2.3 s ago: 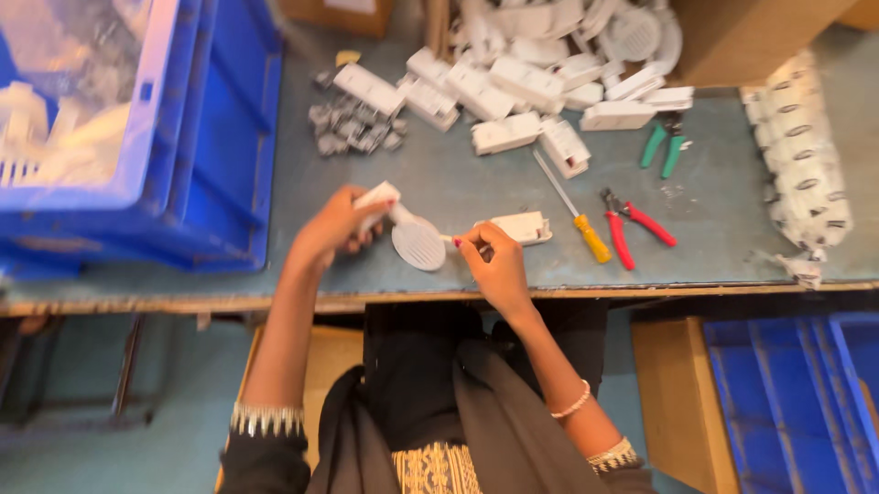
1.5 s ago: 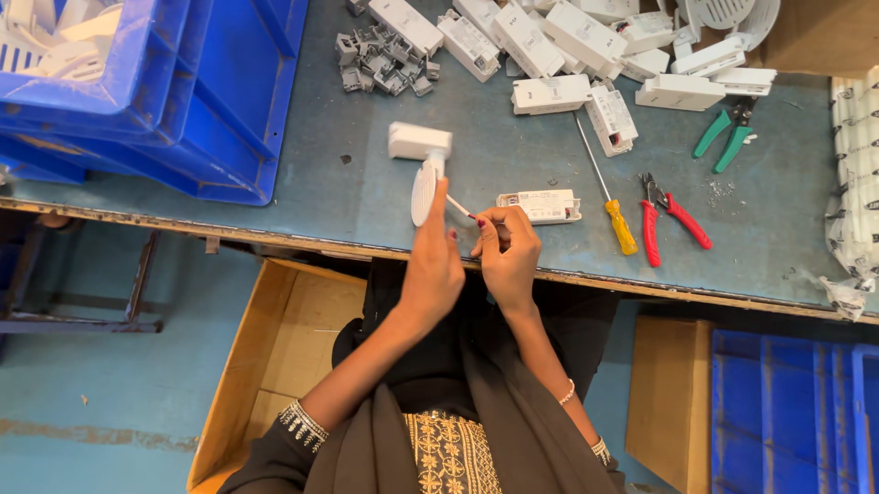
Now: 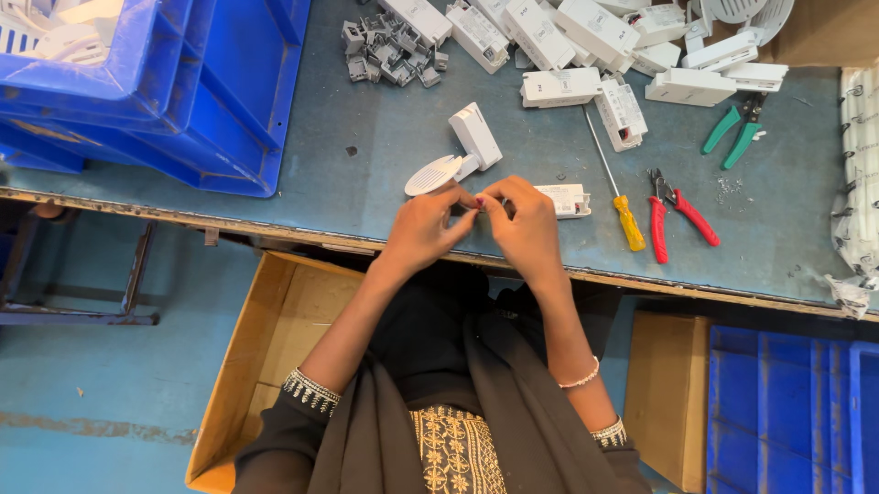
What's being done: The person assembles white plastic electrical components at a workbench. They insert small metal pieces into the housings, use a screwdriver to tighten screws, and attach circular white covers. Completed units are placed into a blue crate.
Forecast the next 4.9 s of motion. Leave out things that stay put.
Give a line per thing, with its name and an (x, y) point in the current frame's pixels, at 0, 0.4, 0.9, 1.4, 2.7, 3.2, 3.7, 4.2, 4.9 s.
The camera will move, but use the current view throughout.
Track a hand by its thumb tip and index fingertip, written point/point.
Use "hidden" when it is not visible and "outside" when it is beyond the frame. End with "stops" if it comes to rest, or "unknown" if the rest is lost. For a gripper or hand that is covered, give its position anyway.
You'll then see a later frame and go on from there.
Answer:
white rectangular driver module: (552, 202) (552, 202) (552, 202) (552, 202) (533, 220) stops
yellow-handled screwdriver: (618, 192) (618, 192) (618, 192) (618, 192) (618, 192) (633, 192) (675, 218) (608, 217) (575, 204)
left hand: (474, 215)/(472, 206) (478, 206)/(477, 201) (476, 205)/(475, 199) (476, 207)/(478, 199) (486, 212)/(483, 205) (483, 208)/(486, 199) (488, 213)/(494, 204) stops
right hand: (486, 196)/(485, 196) (492, 215)/(495, 204) (493, 218)/(500, 202) (489, 214)/(491, 211) (523, 231)/(539, 193) (643, 224)/(660, 205) (818, 205)/(747, 215) (725, 185)/(664, 244) (650, 158)/(629, 215)

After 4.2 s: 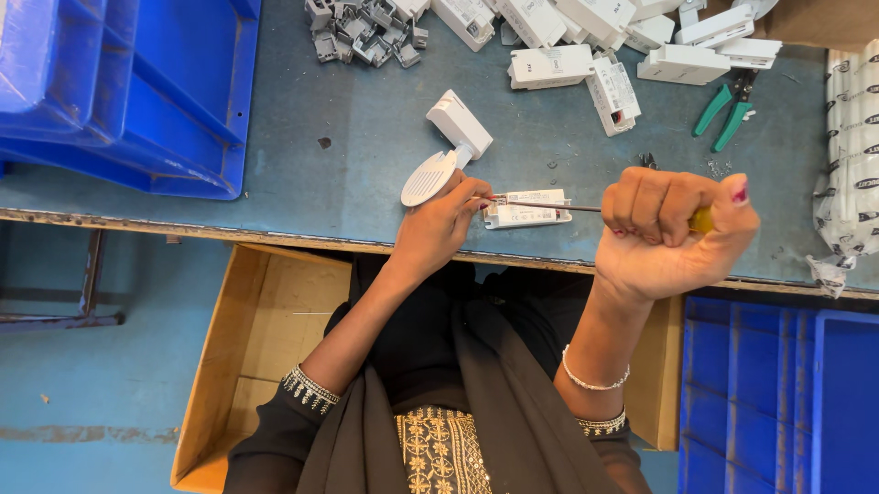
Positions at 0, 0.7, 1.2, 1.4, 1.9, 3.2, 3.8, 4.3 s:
white fixture with round slotted cover: (452, 151) (450, 153) (458, 142) (467, 138) (469, 139) (471, 145) (476, 153) (473, 152)
white rectangular driver module: (527, 209) (527, 209) (527, 209) (527, 209) (527, 209) (527, 209) (527, 209) (527, 229)
yellow-handled screwdriver: (611, 210) (576, 196) (574, 201) (576, 204) (581, 203) (584, 208) (589, 246) (593, 267)
left hand: (480, 202)/(485, 194) (483, 204)/(486, 196) (485, 206)/(496, 200) (488, 205)/(492, 196) (485, 206)/(492, 203) (484, 215)/(492, 199) (498, 217)/(497, 206) (500, 211)/(492, 204)
right hand: (750, 184)/(675, 243) (671, 154)/(640, 213) (654, 161)/(631, 218) (657, 159)/(633, 216) (666, 152)/(635, 210) (698, 154)/(658, 210) (543, 248)/(561, 211) (514, 250)/(531, 212)

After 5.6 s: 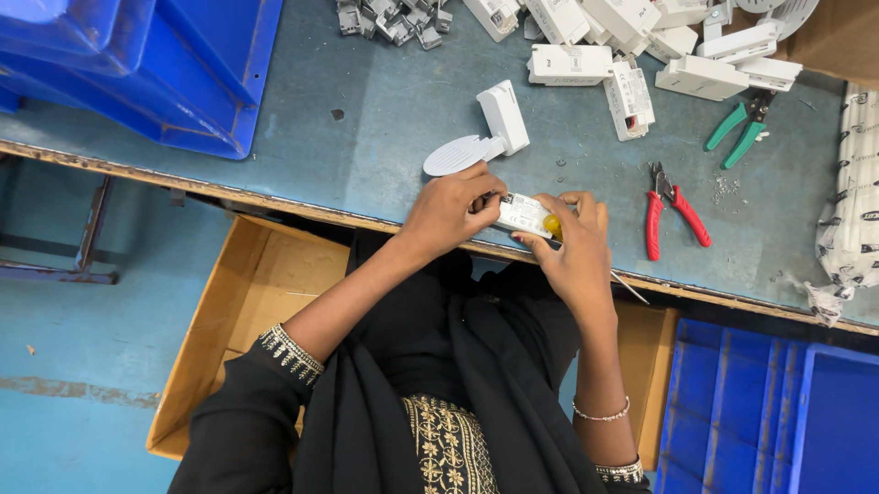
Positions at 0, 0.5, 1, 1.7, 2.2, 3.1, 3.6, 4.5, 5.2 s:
white fixture with round slotted cover: (486, 140) (485, 139) (484, 140) (488, 144) (488, 142) (487, 143) (489, 142) (505, 134) (500, 137)
yellow-handled screwdriver: (593, 259) (597, 257) (599, 258) (618, 203) (594, 192) (596, 193) (587, 188) (592, 192) (594, 192)
right hand: (515, 238)/(536, 199) (515, 235)/(536, 197) (515, 237)/(536, 200) (788, 208)/(688, 249) (732, 164)/(659, 233) (737, 160)/(675, 224) (702, 154)/(666, 214) (686, 158)/(662, 218) (684, 159)/(664, 214)

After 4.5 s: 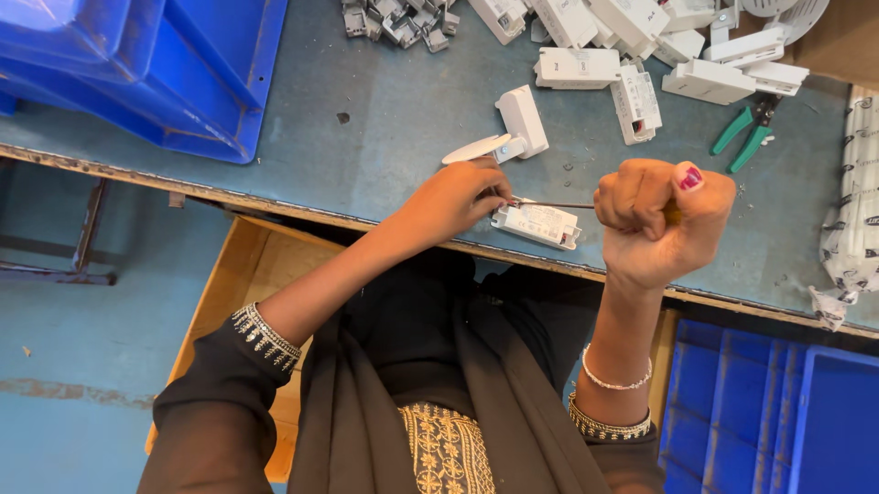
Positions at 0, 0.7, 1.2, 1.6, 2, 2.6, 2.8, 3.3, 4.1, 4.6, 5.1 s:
yellow-handled screwdriver: (602, 207) (602, 209) (604, 203) (599, 205) (612, 195) (632, 169) (632, 160) stops
small grey terminal cover: hidden hidden hidden hidden hidden hidden hidden hidden (544, 223) (567, 217) (569, 211)
left hand: (507, 204)/(506, 198) (500, 202)/(494, 201) (503, 199)/(501, 198) (505, 199)/(503, 198) (507, 204)/(509, 200) (508, 207)/(514, 204) (497, 209)/(502, 199) (382, 22)/(387, 16) (496, 238)/(516, 219) (493, 217)/(506, 198) (495, 215)/(506, 200)
right hand: (698, 174)/(670, 232) (696, 174)/(672, 228) (692, 177)/(665, 229) (677, 176)/(658, 226) (714, 164)/(686, 215) (551, 170)/(576, 177) (550, 174)/(572, 166) (543, 225)/(550, 205) (548, 233)/(555, 203) (562, 230)/(574, 204) (566, 224)/(574, 200)

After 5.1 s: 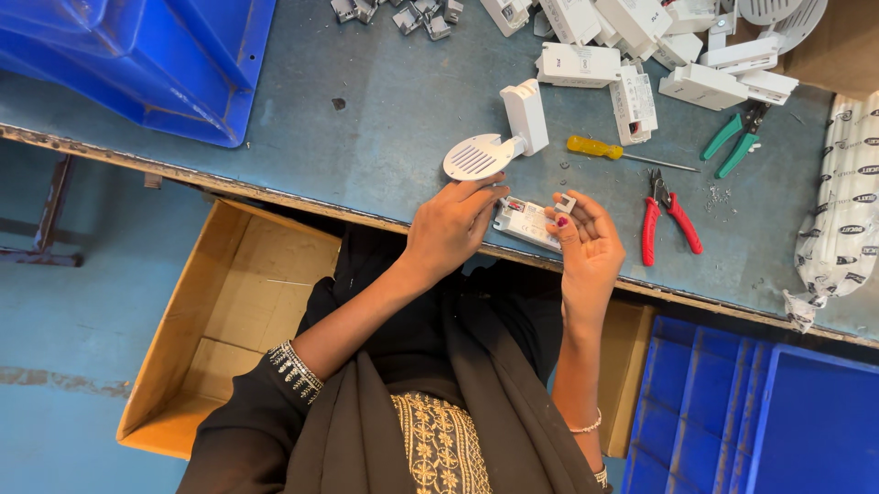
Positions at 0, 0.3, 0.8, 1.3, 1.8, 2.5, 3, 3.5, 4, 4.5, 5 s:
white fixture with round slotted cover: (504, 140) (504, 138) (504, 137) (505, 138) (501, 137) (504, 149) (506, 153) (503, 167) (510, 167) (508, 163) (518, 158)
white rectangular driver module: (530, 224) (530, 224) (530, 224) (530, 219) (521, 214) (520, 223) (525, 211) (538, 225) (544, 226) stops
small grey terminal cover: (564, 203) (553, 206) (552, 202) (522, 206) (514, 200) (513, 210) (518, 206) (521, 225) (527, 222) stops
left hand: (491, 206)/(503, 191) (491, 204)/(503, 188) (490, 203)/(503, 186) (491, 203)/(503, 187) (492, 202)/(505, 188) (491, 208)/(500, 196) (511, 222)/(515, 191) (518, 237)/(516, 215) (513, 236)/(530, 208) (516, 227)/(528, 208) (520, 232)/(530, 209)
right hand: (561, 217)/(570, 193) (549, 221)/(559, 191) (548, 217)/(562, 189) (519, 220)/(527, 189) (519, 215)/(526, 187) (523, 212)/(523, 195) (524, 232)/(523, 208) (520, 240)/(536, 213) (527, 241)/(544, 211) (528, 234)/(546, 208) (526, 233)/(546, 210)

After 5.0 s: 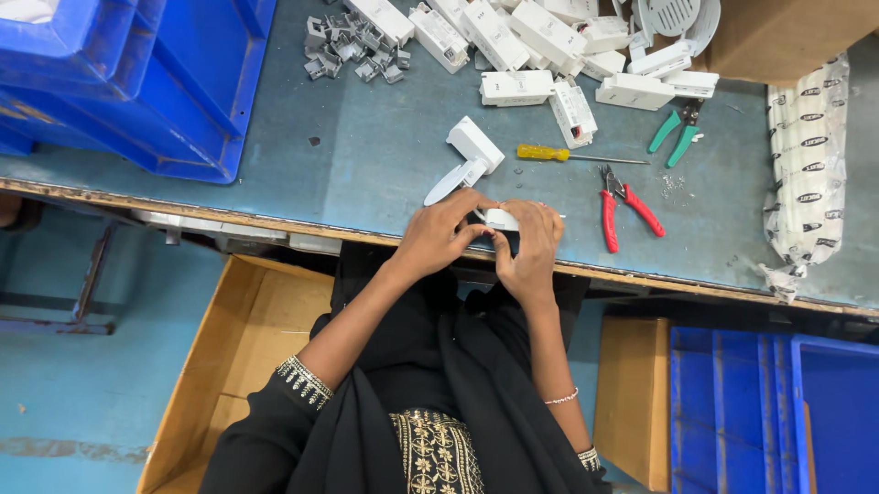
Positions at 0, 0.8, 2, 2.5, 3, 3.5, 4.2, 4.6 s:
white fixture with round slotted cover: (468, 163) (460, 167) outside hidden hidden hidden hidden hidden
white fixture with round slotted cover: (665, 25) (665, 25) (665, 25) (665, 25) (679, 22) outside (424, 144) (424, 151)
left hand: (485, 230)/(490, 208) (492, 238)/(486, 209) (5, 6)/outside (448, 213)/(451, 191) (402, 173)/(442, 132) (493, 217)/(509, 191) (410, 144)/(351, 111) (443, 202)/(445, 177)
right hand: (494, 233)/(506, 208) (487, 241)/(500, 211) (533, 212)/(525, 218) (647, 78)/(658, 63) (680, 40)/(696, 24) (697, 11)/(674, 12) (478, 195)/(475, 181) (464, 201)/(465, 194)

